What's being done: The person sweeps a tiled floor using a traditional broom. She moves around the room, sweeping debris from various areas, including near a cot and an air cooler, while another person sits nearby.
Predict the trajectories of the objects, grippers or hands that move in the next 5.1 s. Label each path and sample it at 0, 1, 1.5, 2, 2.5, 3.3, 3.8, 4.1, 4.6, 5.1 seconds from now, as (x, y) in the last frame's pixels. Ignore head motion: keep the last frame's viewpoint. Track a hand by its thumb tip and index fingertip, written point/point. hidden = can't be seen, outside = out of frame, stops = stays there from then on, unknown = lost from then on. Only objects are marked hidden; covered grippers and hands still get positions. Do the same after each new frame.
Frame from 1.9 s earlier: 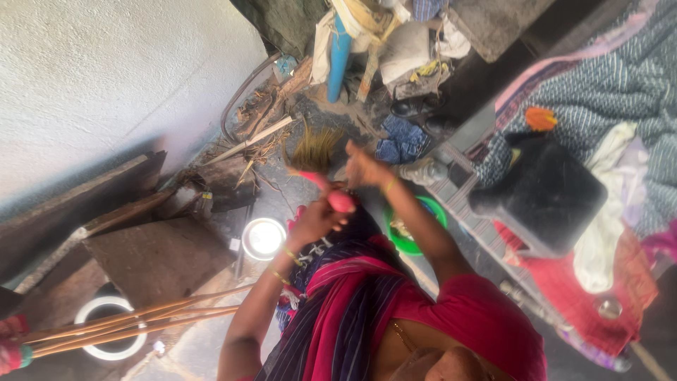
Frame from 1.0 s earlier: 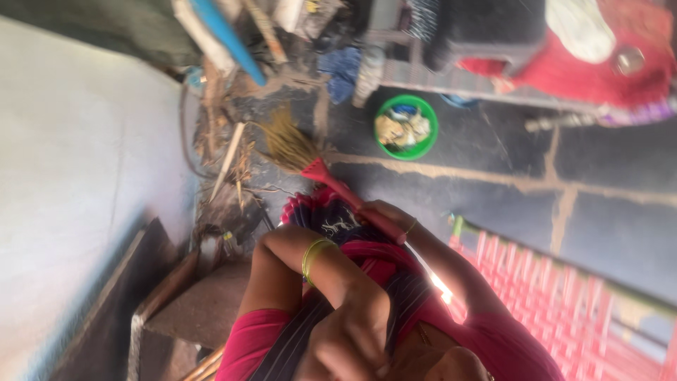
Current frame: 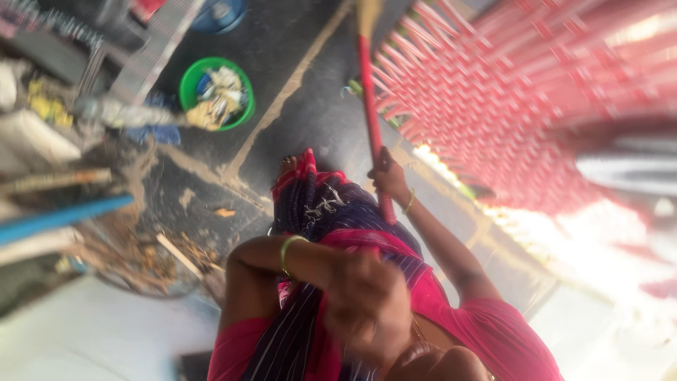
grass broom with pink handle: (366, 64) (463, 244) (422, 230) (431, 234) (307, 73) outside outside outside outside outside
left hand: (387, 335)/(385, 324) (373, 243)/(374, 235) (388, 263)/(387, 257) (339, 376)/outside (277, 298)/(263, 305) (334, 33)/outside outside/(366, 8) outside outside outside
right hand: (375, 175)/(383, 149) (386, 272)/(395, 269) (382, 279)/(379, 274) (389, 209)/(386, 208) (314, 149)/(312, 151) (313, 48)/(320, 43) (355, 1)/(350, 2) outside outside outside

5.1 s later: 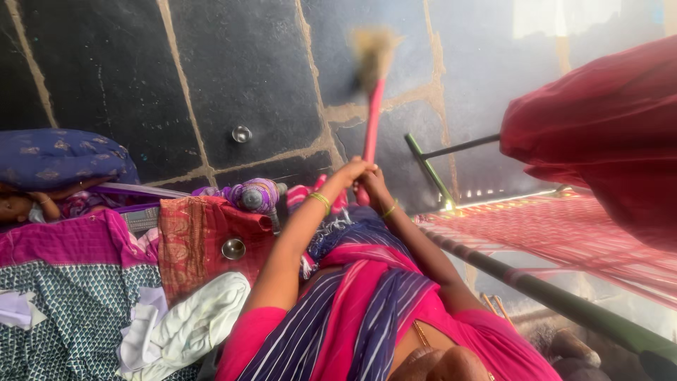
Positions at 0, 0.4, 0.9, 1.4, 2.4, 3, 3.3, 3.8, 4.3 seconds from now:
grass broom with pink handle: (376, 101) (325, 32) (308, 27) outside outside outside outside outside outside
left hand: (377, 163)/(373, 164) (347, 139)/(345, 128) (366, 88)/(368, 95) (406, 29)/(400, 20) outside outside outside outside outside
right hand: (356, 171)/(354, 169) (339, 159)/(345, 134) (354, 99)/(352, 97) (389, 42)/(397, 32) outside outside outside outside outside

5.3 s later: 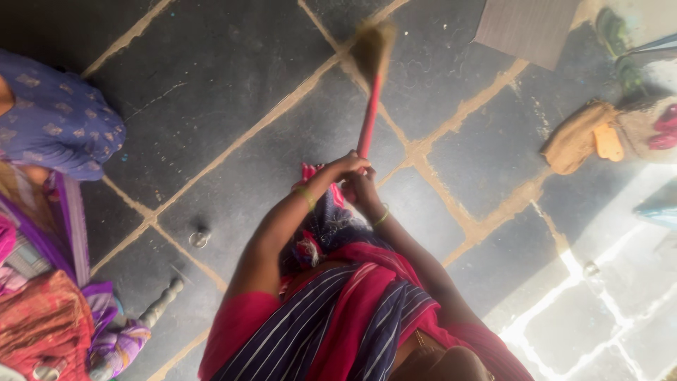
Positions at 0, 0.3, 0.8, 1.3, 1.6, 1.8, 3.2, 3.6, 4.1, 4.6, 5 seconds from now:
grass broom with pink handle: (374, 93) (315, 42) (196, 83) (406, 65) (459, 123) (448, 63) outside outside outside outside outside
left hand: (368, 163)/(363, 162) (334, 154)/(330, 144) (258, 105)/(261, 109) (389, 140)/(384, 142) (407, 170)/(404, 161) (393, 150)/(393, 138) outside outside outside outside outside
right hand: (348, 173)/(352, 168) (321, 180)/(329, 163) (263, 134)/(252, 121) (369, 140)/(371, 137) (387, 158)/(397, 163) (368, 152)/(386, 151) outside outside outside outside outside

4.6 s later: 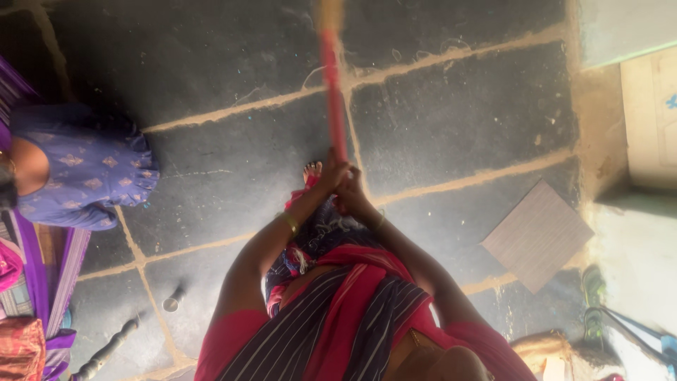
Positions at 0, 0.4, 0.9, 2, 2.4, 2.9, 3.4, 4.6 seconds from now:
grass broom with pink handle: (329, 55) (204, 103) (352, 65) (237, 48) (371, 44) (199, 1) (178, 35) outside
left hand: (350, 159)/(343, 145) (284, 141)/(273, 144) (360, 147)/(352, 137) (297, 108)/(290, 109) (339, 115)/(344, 103) (272, 105)/(252, 87) (258, 66)/(262, 70) outside/(223, 6)
right hand: (334, 182)/(344, 168) (281, 166)/(276, 152) (341, 161)/(353, 155) (280, 118)/(279, 111) (322, 121)/(329, 117) (265, 119)/(265, 102) (252, 88)/(248, 86) (219, 21)/(214, 16)

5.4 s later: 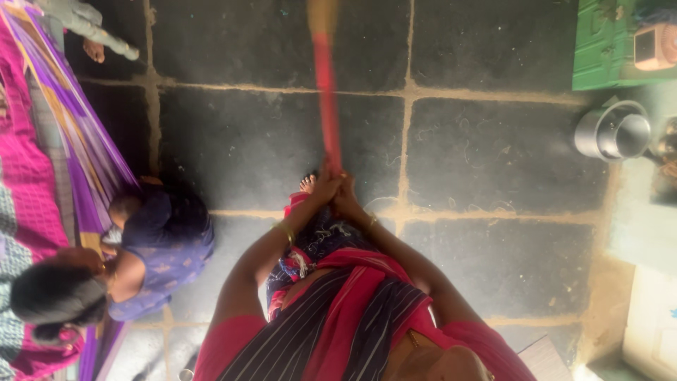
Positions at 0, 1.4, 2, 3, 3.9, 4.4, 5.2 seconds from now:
grass broom with pink handle: (323, 58) (289, 5) outside outside outside outside outside
left hand: (345, 173)/(326, 149) (322, 121)/(303, 104) (356, 44)/(354, 52) (281, 3)/(276, 10) outside outside outside
right hand: (327, 187)/(335, 172) (305, 133)/(310, 122) (329, 57)/(329, 52) (277, 3)/(273, 8) outside outside outside

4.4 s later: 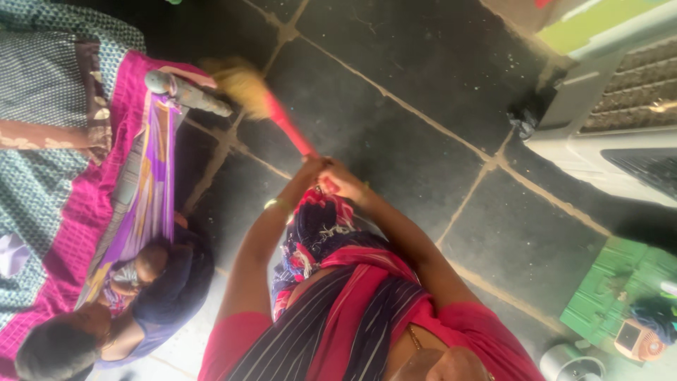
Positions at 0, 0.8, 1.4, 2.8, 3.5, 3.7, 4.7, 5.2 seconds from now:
grass broom with pink handle: (276, 111) (252, 33) outside outside outside outside outside outside
left hand: (334, 159)/(320, 154) (319, 125)/(308, 119) (333, 62)/(323, 56) outside outside outside outside outside
right hand: (320, 175)/(310, 164) (311, 150)/(310, 126) (307, 60)/(302, 50) outside outside outside outside outside

